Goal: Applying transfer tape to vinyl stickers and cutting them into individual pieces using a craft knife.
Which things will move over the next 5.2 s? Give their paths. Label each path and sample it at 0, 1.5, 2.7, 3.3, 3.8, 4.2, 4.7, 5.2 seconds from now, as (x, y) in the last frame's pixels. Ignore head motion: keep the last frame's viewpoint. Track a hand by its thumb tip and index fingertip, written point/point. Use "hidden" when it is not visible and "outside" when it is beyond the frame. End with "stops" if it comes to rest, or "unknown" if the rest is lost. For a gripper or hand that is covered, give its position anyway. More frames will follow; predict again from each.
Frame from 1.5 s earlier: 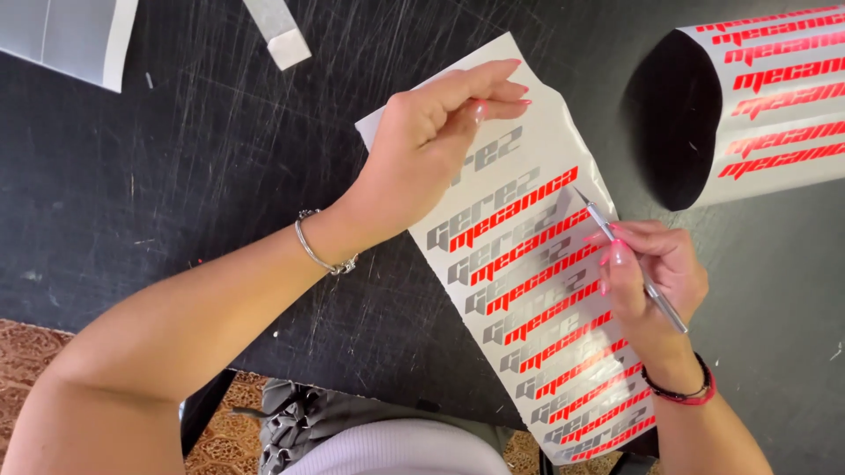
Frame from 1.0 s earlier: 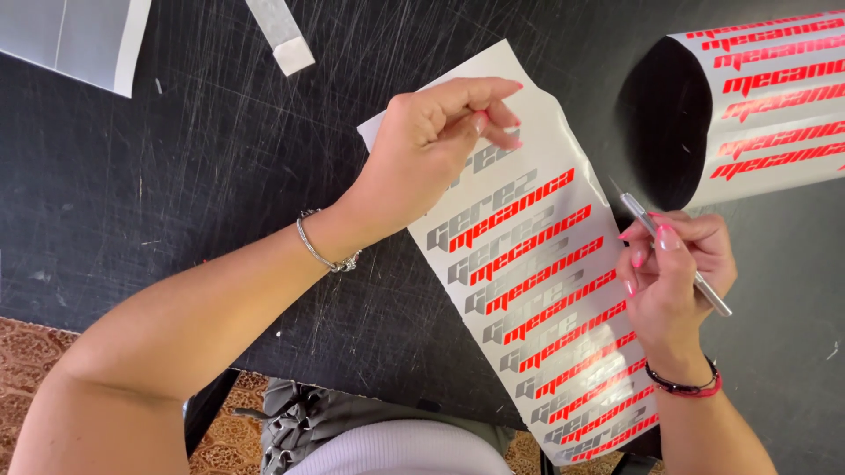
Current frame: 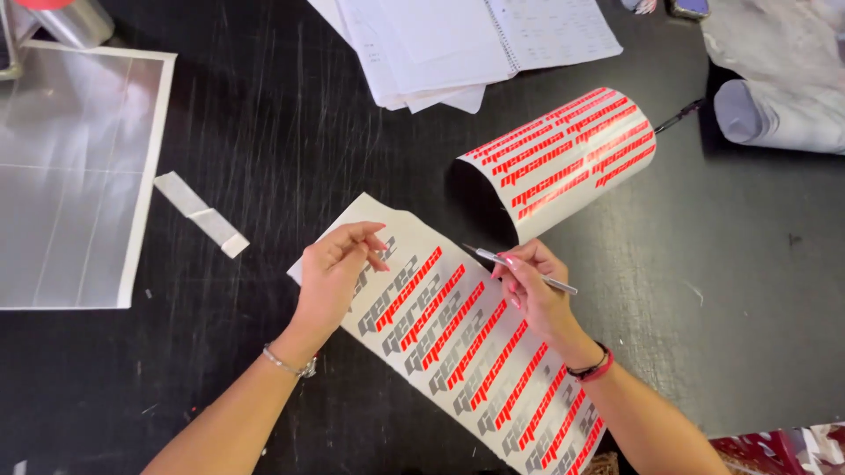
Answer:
silver craft knife: (522, 269) (517, 267) (513, 267) (512, 268) (511, 268) (487, 299) (509, 264) (570, 249)
strip of transfer tape: (201, 214) (201, 214) (201, 214) (203, 204) (203, 198) (194, 209) (493, 235) (518, 248)
left hand: (359, 251)/(383, 228) outside (224, 204)/(169, 226) (156, 180)/(161, 177) (149, 177)/(150, 170) (138, 157)/(139, 165) (476, 217)/(472, 218) (500, 228)/(490, 195)
right hand: (512, 259)/(508, 262) (502, 255)/(495, 260) (497, 253)/(495, 260) (496, 255)/(493, 263) (494, 255)/(490, 263) (471, 292)/(458, 278) (542, 277)/(484, 240) (528, 262)/(550, 251)

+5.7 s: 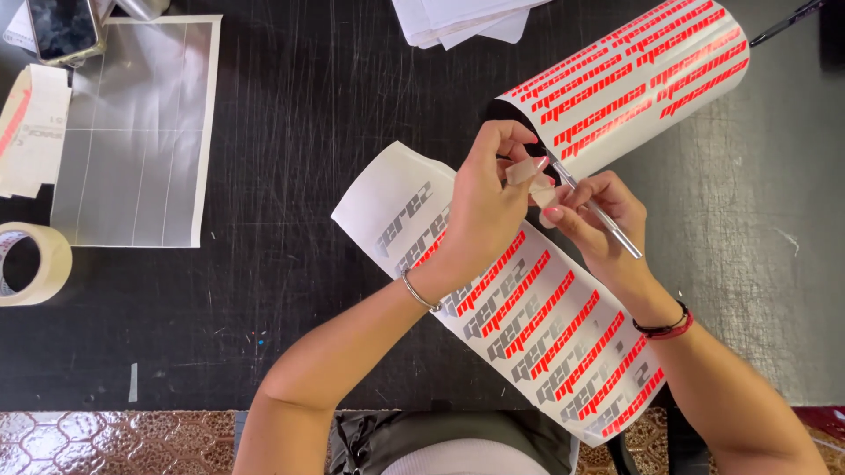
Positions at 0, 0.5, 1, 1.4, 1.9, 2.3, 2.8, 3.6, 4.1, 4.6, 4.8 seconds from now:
silver craft knife: (593, 206) (612, 176) (670, 149) (715, 151) (778, 110) (675, 107) (621, 159) (595, 162) stops
strip of transfer tape: (539, 187) (541, 173) (584, 160) (608, 174) (654, 136) (589, 135) (536, 150) (521, 154) stops
sheet of red "mecanica" stickers: (627, 84) (627, 84) (627, 84) (627, 84) (627, 84) (596, 97) (574, 121) stops
left hand: (538, 160)/(531, 142) (523, 144)/(516, 133) (529, 164)/(528, 160) (558, 194)/(553, 191) (591, 159)/(571, 175) (547, 146)/(535, 146) (492, 137)/(475, 147) (470, 133)/(461, 141) (468, 131)/(462, 140) (466, 136)/(461, 146) (466, 138)/(460, 149)
right hand: (544, 210)/(565, 208) (580, 174)/(598, 161) (646, 140)/(651, 127) (678, 128)/(682, 129) (736, 96)/(741, 96) (642, 92)/(647, 90) (591, 143)/(597, 147) (570, 155)/(576, 150) stops

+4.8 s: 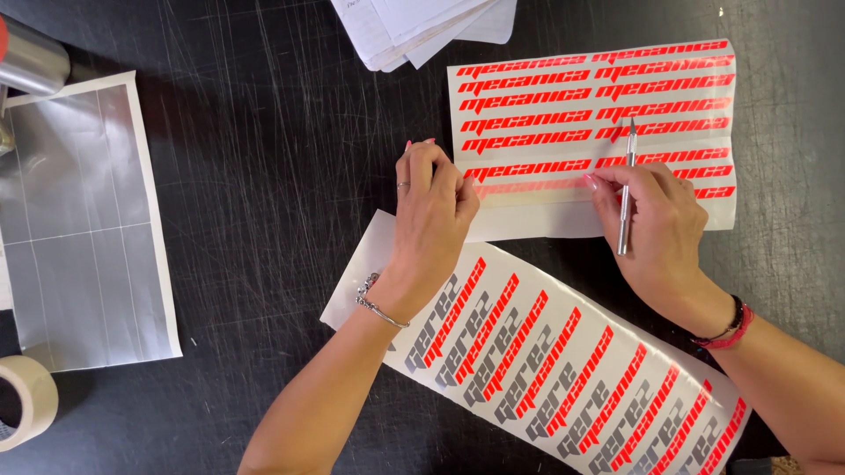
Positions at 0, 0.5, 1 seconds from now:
left hand: (461, 181)/(455, 198) (458, 171)/(462, 173) (450, 244)/(466, 197)

